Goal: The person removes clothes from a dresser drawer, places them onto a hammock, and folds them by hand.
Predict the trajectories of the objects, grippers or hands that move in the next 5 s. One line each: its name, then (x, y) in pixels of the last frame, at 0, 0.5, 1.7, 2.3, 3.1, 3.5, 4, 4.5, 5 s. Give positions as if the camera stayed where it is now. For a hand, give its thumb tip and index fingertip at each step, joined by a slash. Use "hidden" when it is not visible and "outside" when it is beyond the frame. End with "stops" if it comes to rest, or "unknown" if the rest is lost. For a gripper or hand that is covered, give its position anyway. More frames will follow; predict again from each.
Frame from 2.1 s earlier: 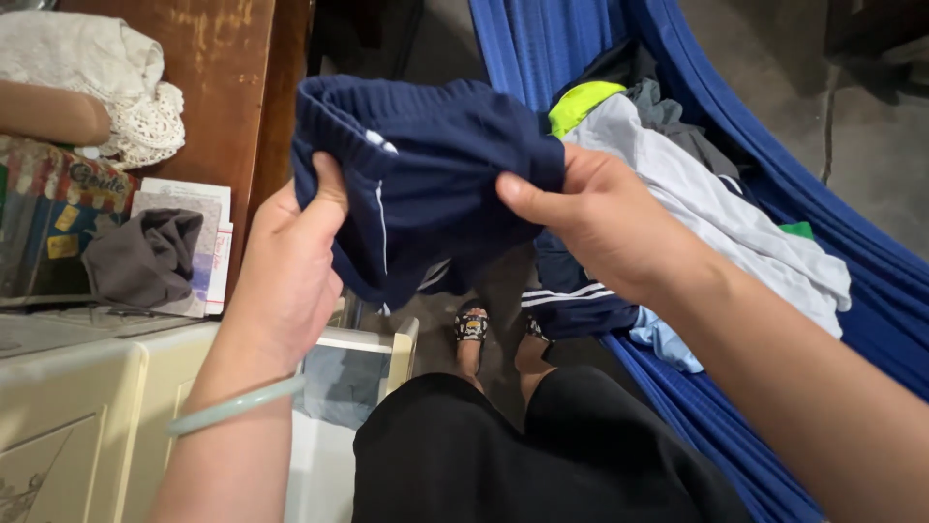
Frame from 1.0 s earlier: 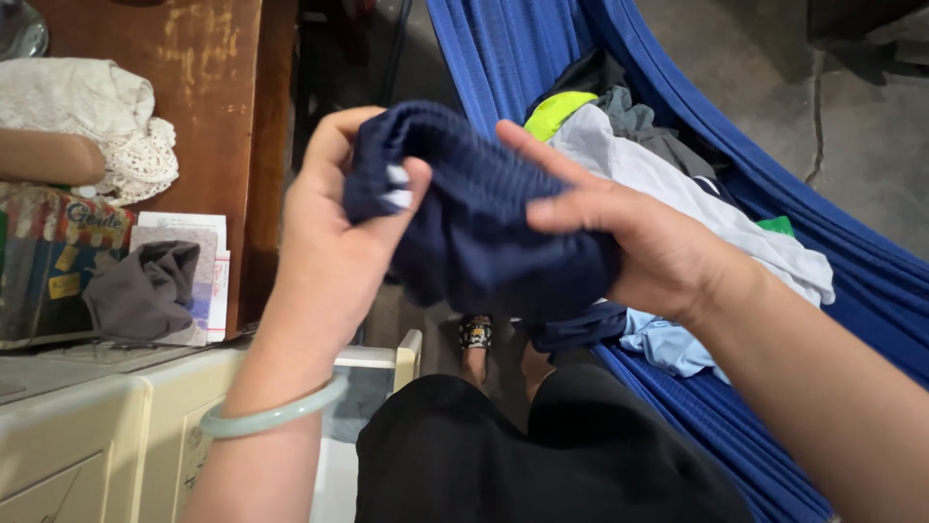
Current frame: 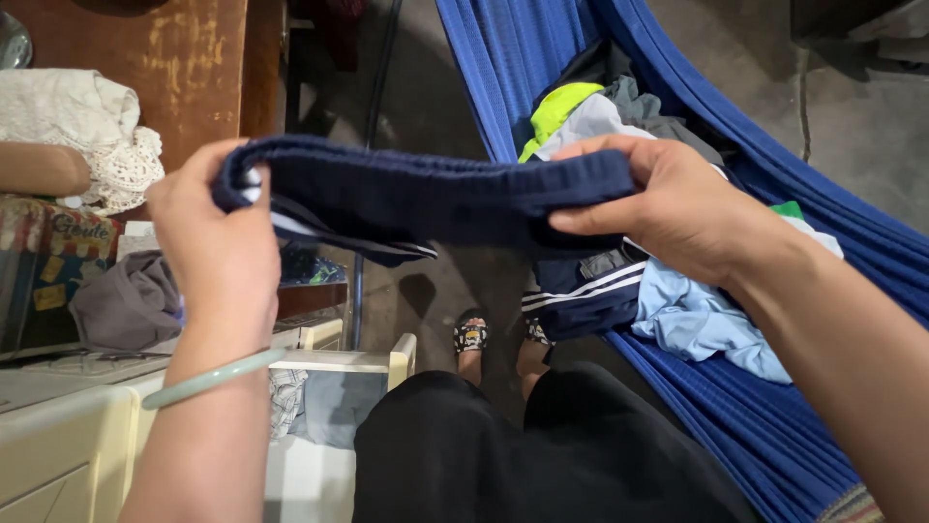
navy shorts with white stripes: (428, 196) (412, 252) (512, 166) (480, 260) (504, 210) (549, 157) (630, 145) (665, 155) (701, 186)
left hand: (263, 165)/(260, 152) (310, 155)/(309, 140) (326, 160)/(322, 151) (488, 207)/(508, 218) (431, 278)/(438, 274) (441, 202)/(440, 196) (458, 246)/(469, 227) (445, 223)/(439, 206) (436, 223)/(436, 209)
right hand: (568, 224)/(559, 171) (547, 364)/(506, 328) (611, 115)/(603, 92) (509, 266)/(480, 206) (564, 161)/(521, 142) (644, 72)/(581, 70) (772, 56)/(729, 45) (833, 131)/(812, 95) (910, 88)/(848, 70)

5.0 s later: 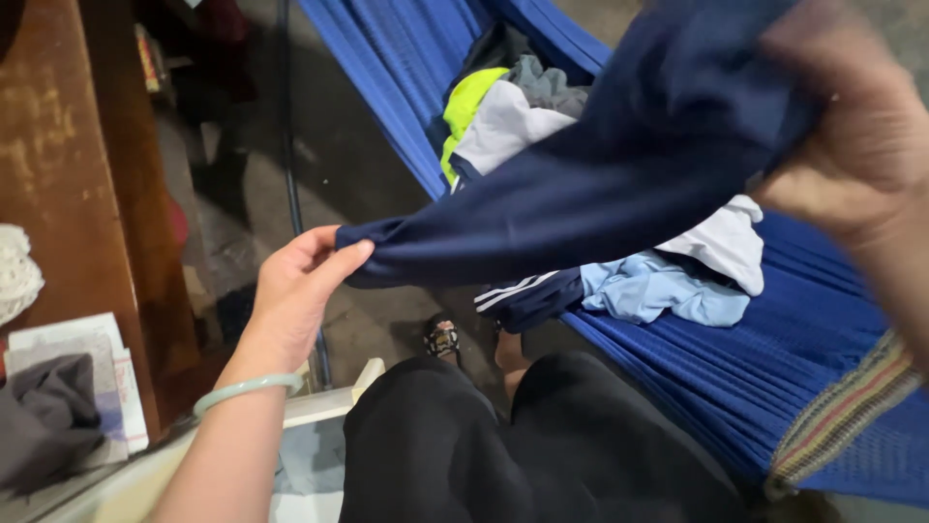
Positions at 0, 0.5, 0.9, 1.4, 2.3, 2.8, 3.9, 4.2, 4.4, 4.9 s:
navy shorts with white stripes: (610, 167) (442, 258) (438, 211) (417, 209) (425, 224) (408, 155) (412, 220) (410, 205) (396, 218) (416, 172)
left hand: (361, 253)/(359, 237) (299, 216)/(297, 195) (356, 250)/(309, 163) (323, 205)/(312, 151) (350, 215)/(341, 187) (289, 152)/(223, 41) (310, 163)/(311, 161) (416, 205)/(338, 201) (388, 205)/(391, 198) (405, 215)/(392, 109)
right hand: (777, 41)/(720, 28) (538, 240)/(501, 226) (553, 173)/(518, 178) (530, 182)/(530, 120) (515, 228)/(511, 209) (558, 115)/(544, 46) (458, 259)/(488, 244) (423, 305)/(441, 284) (431, 329)/(425, 297) (494, 286)/(481, 278)

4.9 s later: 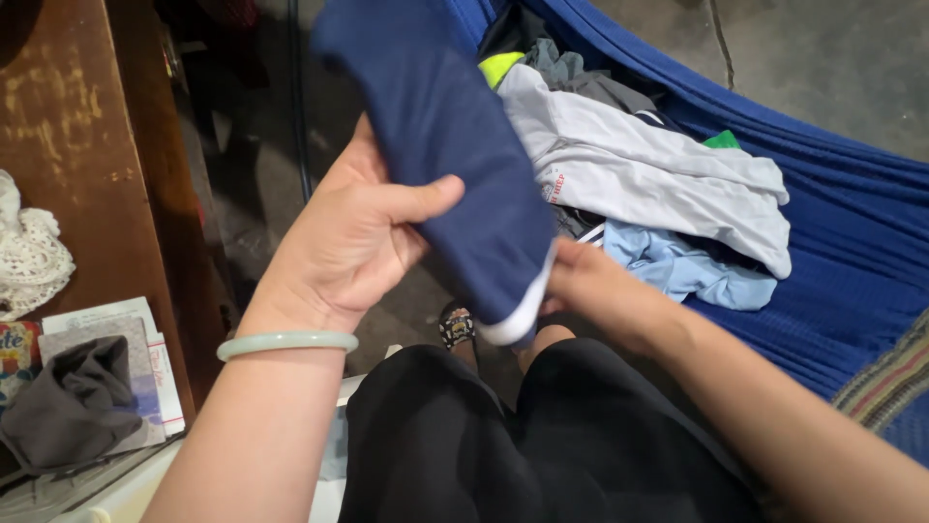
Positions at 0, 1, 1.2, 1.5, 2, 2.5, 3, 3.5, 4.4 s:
navy shorts with white stripes: (450, 153) (589, 140) (587, 159) (569, 189) (592, 181) (572, 172) (634, 164) (621, 197) (616, 184)
left hand: (448, 192)/(432, 85) (617, 131)/outside (547, 96)/(556, 81) (509, 104)/(510, 105) (595, 78)/(606, 71) (517, 105)/(507, 104) (466, 139)/(457, 116) (478, 183)/(470, 178) (511, 175)/(503, 138)
right hand: (524, 269)/(508, 262) (625, 212)/(616, 182) (690, 168)/(683, 154) (664, 230)/(681, 182) (670, 240)/(676, 216) (695, 251)/(682, 212) (736, 237)/(721, 188) (653, 290)/(658, 249) (597, 271)/(616, 212)

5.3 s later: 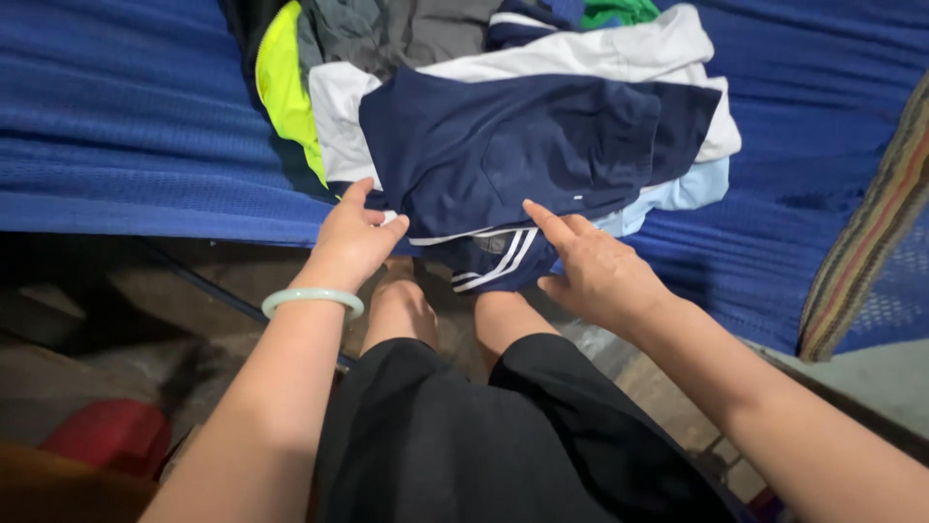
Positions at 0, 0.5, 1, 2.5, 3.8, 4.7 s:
navy shorts with white stripes: (523, 153) (523, 153) (523, 153) (494, 137) (602, 149) hidden
white polo shirt with navy collar: (566, 57) (566, 57) (566, 57) (633, 61) (563, 127) (579, 129)
left hand: (403, 223)/(367, 178) (417, 221)/(379, 183) (417, 185)/(372, 158) (399, 155)/(311, 147) (615, 247)/(615, 215) (667, 155)/(649, 137)
right hand: (549, 285)/(532, 199) (559, 271)/(541, 187) (561, 273)/(538, 188) (527, 253)/(487, 183) (607, 160)/(592, 168) (700, 139)/(680, 137)

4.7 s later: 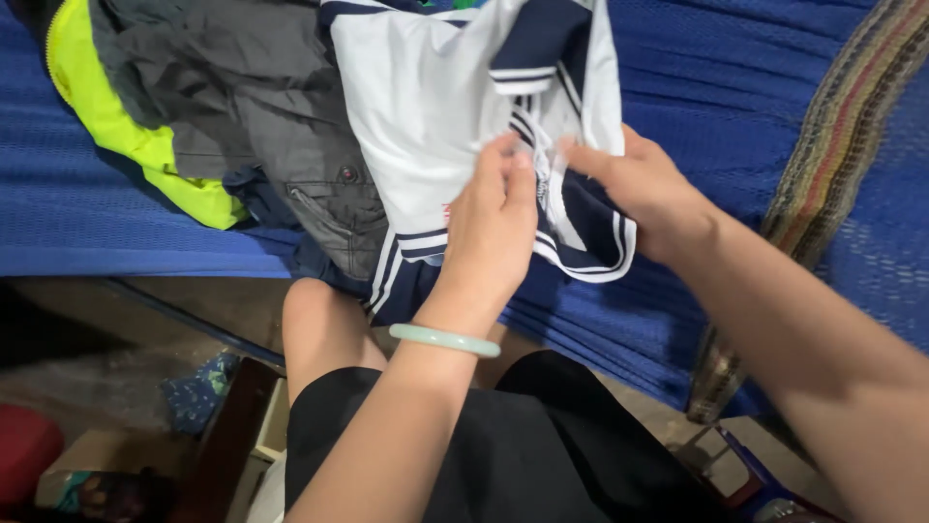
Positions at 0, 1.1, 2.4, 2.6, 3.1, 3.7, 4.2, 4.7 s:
white polo shirt with navy collar: (464, 123) (480, 132) outside outside outside outside outside outside
left hand: (525, 164)/(514, 139) (456, 178)/(435, 158) outside/(297, 482) outside outside outside outside outside
right hand: (564, 144)/(558, 137) (533, 187)/(590, 132) (368, 400)/(344, 322) outside/(313, 459) outside outside outside outside

